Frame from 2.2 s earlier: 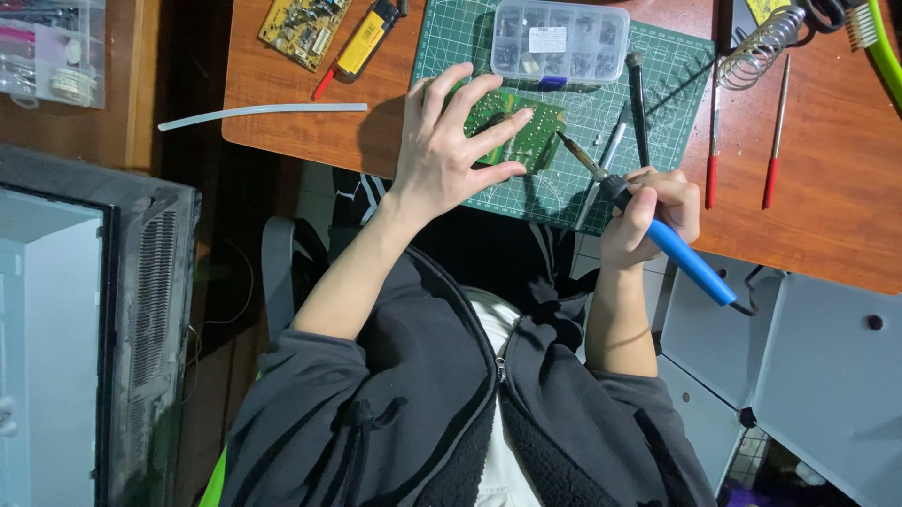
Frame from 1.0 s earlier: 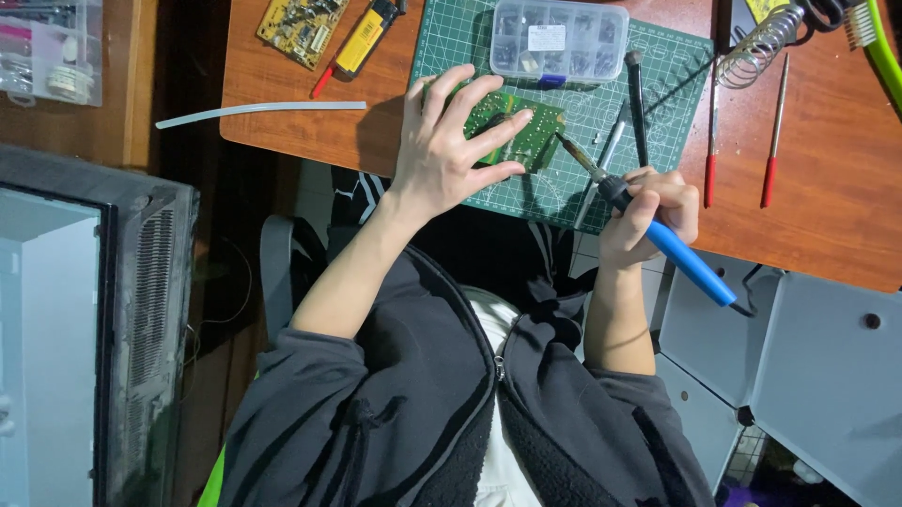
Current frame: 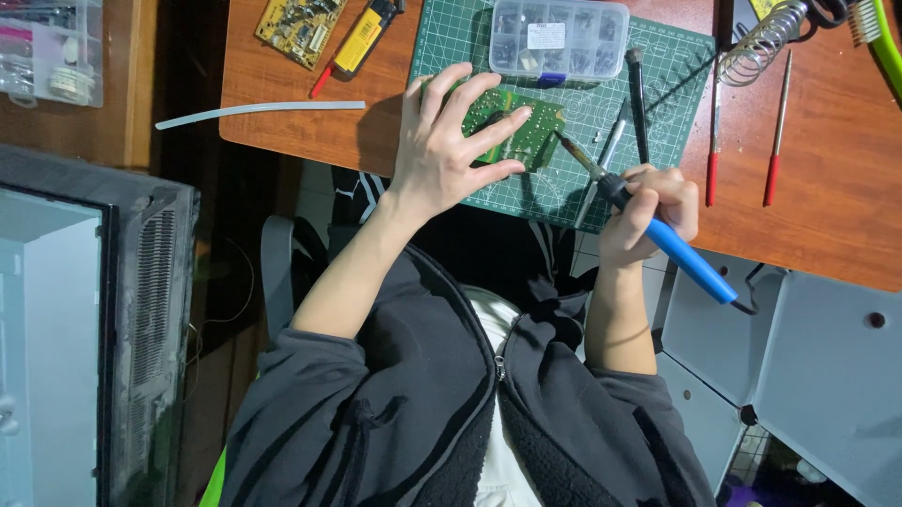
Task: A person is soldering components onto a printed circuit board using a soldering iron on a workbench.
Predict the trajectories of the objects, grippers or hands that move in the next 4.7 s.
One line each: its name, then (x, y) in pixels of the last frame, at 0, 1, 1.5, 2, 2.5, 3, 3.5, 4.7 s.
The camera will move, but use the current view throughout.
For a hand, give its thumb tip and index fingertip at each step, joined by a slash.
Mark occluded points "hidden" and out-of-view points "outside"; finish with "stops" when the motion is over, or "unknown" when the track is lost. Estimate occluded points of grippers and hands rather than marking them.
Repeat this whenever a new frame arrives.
blue-handled soldering iron: (657, 230) (673, 245) (675, 247) (657, 234) stops
right hand: (649, 189)/(640, 198) (657, 199)/(652, 227) (667, 201)/(657, 219) (654, 200)/(639, 199) (646, 196)/(635, 201) (640, 187)/(631, 203) (639, 191)/(631, 205) (649, 189)/(637, 204)

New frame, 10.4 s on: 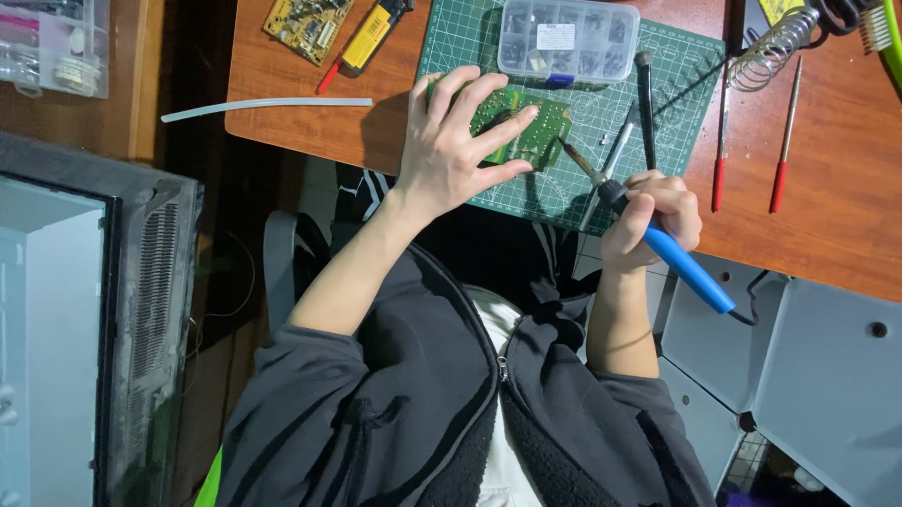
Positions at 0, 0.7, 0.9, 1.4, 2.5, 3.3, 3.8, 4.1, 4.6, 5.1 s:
right hand: (646, 197)/(638, 208) (648, 201)/(640, 209) (647, 196)/(636, 208) (654, 198)/(645, 209) (668, 202)/(651, 203) (662, 208)/(647, 206) (656, 201)/(645, 210) (659, 203)/(647, 209) (652, 202)/(641, 210) (651, 208)/(638, 213)

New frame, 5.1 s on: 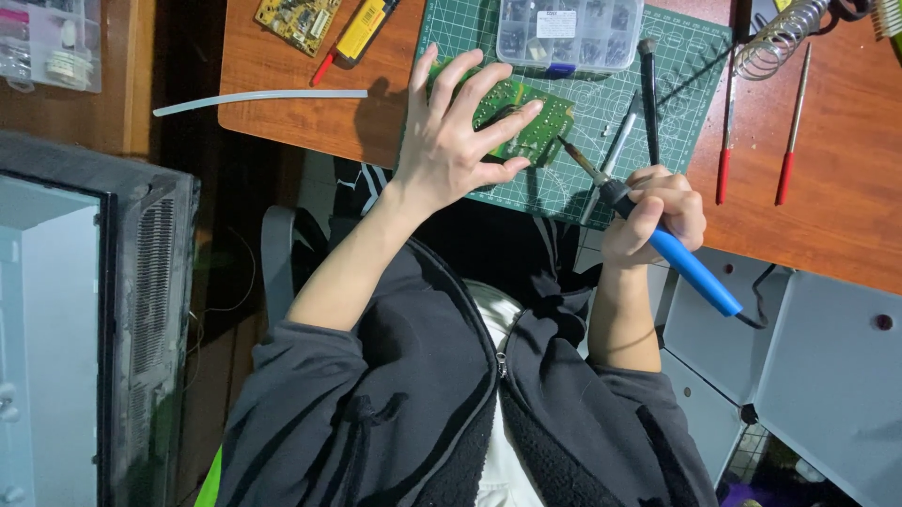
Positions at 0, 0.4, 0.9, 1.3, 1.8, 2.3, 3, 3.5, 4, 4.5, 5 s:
blue-handled soldering iron: (657, 237) (656, 241) (665, 233) (671, 233) (677, 231) stops
right hand: (654, 201)/(641, 206) (657, 202)/(645, 208) (662, 192)/(650, 204) (668, 191)/(653, 199) (673, 187)/(661, 201) (681, 189)/(661, 197) (685, 186)/(663, 193) (687, 194)/(665, 195) (687, 192)/(664, 191) (688, 193)/(664, 193) (688, 186)/(668, 198)

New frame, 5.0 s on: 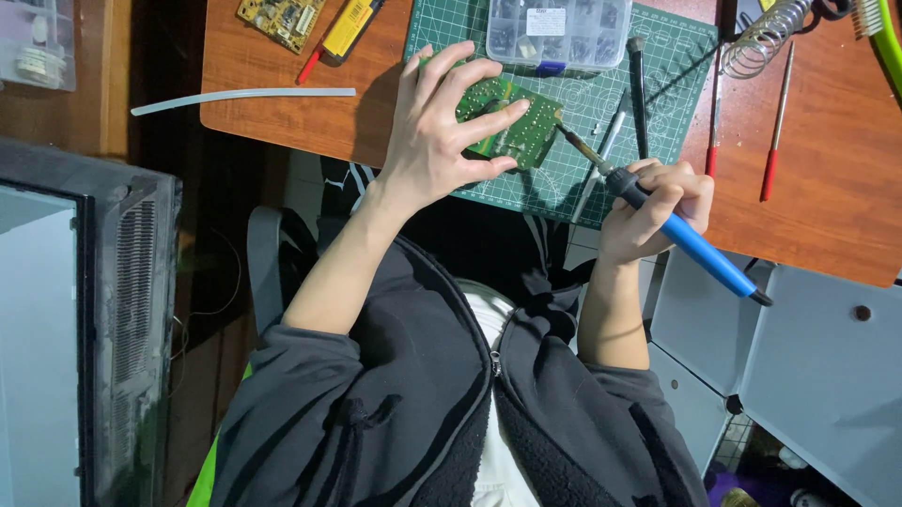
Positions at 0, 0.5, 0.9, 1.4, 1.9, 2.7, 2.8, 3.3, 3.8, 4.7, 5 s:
right hand: (678, 185)/(657, 196) (676, 185)/(656, 196) (673, 184)/(654, 197) (675, 184)/(656, 195) (675, 197)/(653, 194) (672, 198)/(653, 197) (676, 198)/(655, 199) (669, 199)/(652, 196) (668, 186)/(650, 197) (661, 205)/(644, 196) (657, 214)/(639, 194)

